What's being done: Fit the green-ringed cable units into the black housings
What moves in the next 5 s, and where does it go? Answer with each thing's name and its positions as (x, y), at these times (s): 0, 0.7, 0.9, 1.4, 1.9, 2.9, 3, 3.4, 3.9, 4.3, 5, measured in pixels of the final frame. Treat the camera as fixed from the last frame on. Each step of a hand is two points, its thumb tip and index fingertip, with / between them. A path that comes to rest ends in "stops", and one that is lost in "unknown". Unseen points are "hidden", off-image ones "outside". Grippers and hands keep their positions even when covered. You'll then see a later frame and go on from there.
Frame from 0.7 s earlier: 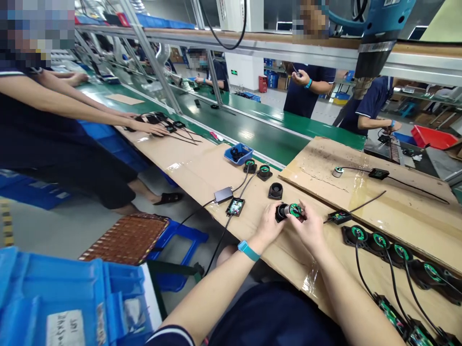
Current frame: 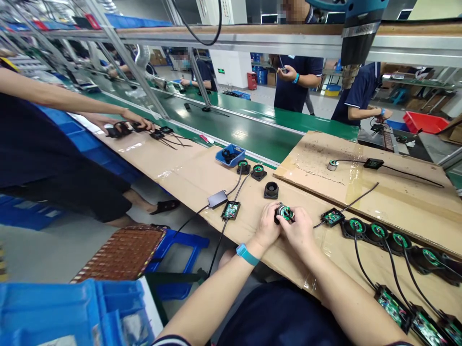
green-ringed cable unit: (286, 213) (283, 215) (281, 216) (285, 214) (286, 212) (299, 205) (290, 208) (292, 210) (288, 211) (347, 202) outside
black square housing: (282, 215) (281, 216) (279, 217) (284, 216) (285, 214) (296, 208) (289, 211) (291, 213) (288, 214) (342, 206) outside
left hand: (280, 215)/(280, 206) (281, 217)/(283, 209) (283, 219)/(280, 210) (280, 223)/(283, 209) (282, 220)/(284, 216) (292, 235)/(274, 196) (292, 237)/(276, 198) (291, 230)/(290, 211) (289, 227)/(286, 212) (284, 225)/(271, 201) (361, 302)/(376, 290)
right hand: (281, 215)/(287, 211) (281, 219)/(285, 217) (278, 222)/(283, 213) (283, 220)/(282, 210) (283, 216)/(282, 210) (289, 211)/(294, 202) (287, 214)/(289, 207) (290, 218)/(291, 211) (285, 219)/(288, 214) (338, 211)/(341, 195) outside

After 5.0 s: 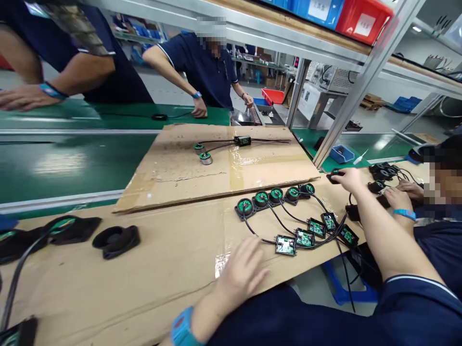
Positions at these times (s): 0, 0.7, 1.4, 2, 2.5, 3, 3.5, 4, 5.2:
black square housing: (335, 178) (322, 185) hidden hidden hidden hidden hidden hidden hidden
green-ringed cable unit: (206, 158) (206, 158) (202, 157) (156, 262) (154, 269) (142, 256) (109, 285) (124, 272) (135, 249)
black square housing: (117, 240) (112, 235) (140, 232) (128, 257) (120, 273) (118, 278) (117, 285) (128, 276) (137, 255)
left hand: (262, 266)/(266, 248) (163, 243)/(131, 231) (140, 237)/(96, 231) (136, 263)/(104, 263) (129, 275)/(94, 274) (126, 279)/(99, 274) (112, 293)/(99, 279) (140, 281)/(93, 275) (146, 271)/(98, 265)
right hand: (333, 174)/(339, 171) (318, 168)/(321, 170) (207, 161)/(204, 155) (151, 272)/(167, 257) (161, 274)/(145, 270) (135, 267)/(137, 247) (110, 294)/(107, 279) (124, 280)/(120, 267) (170, 256)/(163, 231)

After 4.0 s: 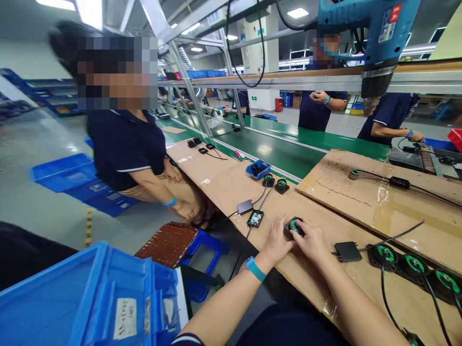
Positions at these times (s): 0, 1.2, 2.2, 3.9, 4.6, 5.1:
green-ringed cable unit: (295, 226) (301, 218) (290, 192) stops
black square housing: (292, 229) (300, 221) (290, 196) stops
green-ringed cable unit: (354, 174) (354, 174) (354, 174) (354, 174) (350, 186) (334, 201)
left hand: (294, 237)/(288, 216) (297, 234)/(290, 213) (279, 236)/(278, 223) unknown
right hand: (294, 231)/(294, 221) (315, 239)/(317, 219) (275, 261)/(270, 247) (317, 203)/(318, 203) (350, 189)/(353, 183) (330, 206)/(336, 206)

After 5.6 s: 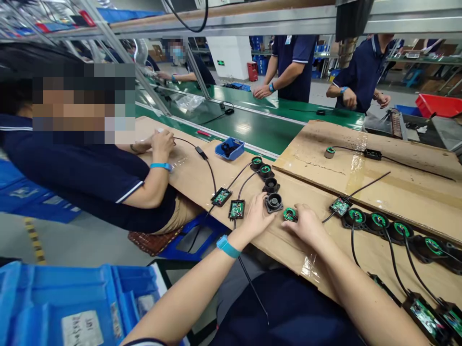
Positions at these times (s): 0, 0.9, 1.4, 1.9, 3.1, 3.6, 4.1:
green-ringed cable unit: (290, 214) (289, 223) (290, 222) (290, 218) (277, 205) (288, 196) (287, 200)
black square housing: (274, 202) (274, 202) (274, 202) (275, 202) (274, 208) (284, 199) (283, 202)
left hand: (274, 212)/(269, 193) (296, 231)/(290, 218) (288, 233)/(287, 209) (278, 209)/(274, 195) (271, 214)/(275, 197) (286, 224)/(268, 191) (282, 218)/(271, 193)
right hand: (284, 221)/(293, 210) (297, 227)/(296, 230) (294, 231)/(289, 216) (288, 223)/(286, 212) (274, 210)/(274, 201) (282, 200)/(285, 195) (282, 203)/(283, 198)

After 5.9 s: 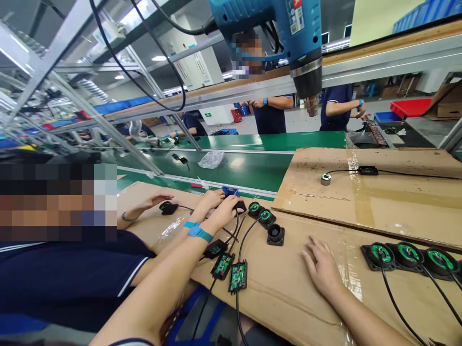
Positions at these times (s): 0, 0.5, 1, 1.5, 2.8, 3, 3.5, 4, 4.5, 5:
black square housing: (276, 235) (276, 235) (276, 235) (276, 235) (285, 248) (286, 249) (286, 250) (287, 250) (278, 255) (283, 253)
green-ringed cable unit: (326, 179) (326, 179) (326, 179) (326, 179) (312, 205) (305, 245) (314, 262) (303, 244) (281, 253) (285, 251)
left hand: (241, 210)/(243, 204) (239, 212)/(239, 205) (242, 209)/(241, 202) (242, 208)/(241, 207) (292, 255)/(282, 240) (291, 256)/(278, 237) (292, 256)/(283, 240) (292, 259)/(285, 246) (286, 262)/(285, 246) (287, 260)/(282, 242)
right hand: (306, 253)/(305, 247) (305, 254)/(304, 249) (306, 254)/(304, 249) (306, 255)/(304, 250) (311, 213)/(318, 210) (302, 248)/(311, 241) (312, 271)/(315, 263) (297, 254)/(300, 237) (277, 265)/(287, 256) (283, 267)/(286, 254)

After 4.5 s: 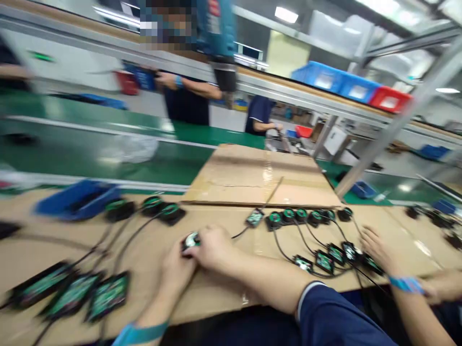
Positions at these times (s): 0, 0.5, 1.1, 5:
black square housing: (188, 245) (196, 241) (206, 230) (248, 220)
green-ringed cable unit: (192, 241) (198, 238) (206, 225) (249, 217)
left hand: (199, 249)/(198, 234) (200, 247)/(195, 231) (173, 262)/(165, 234) (117, 249)/(103, 248)
right hand: (185, 251)/(200, 241) (193, 252)/(199, 240) (200, 232)/(202, 227) (243, 168)/(244, 164)

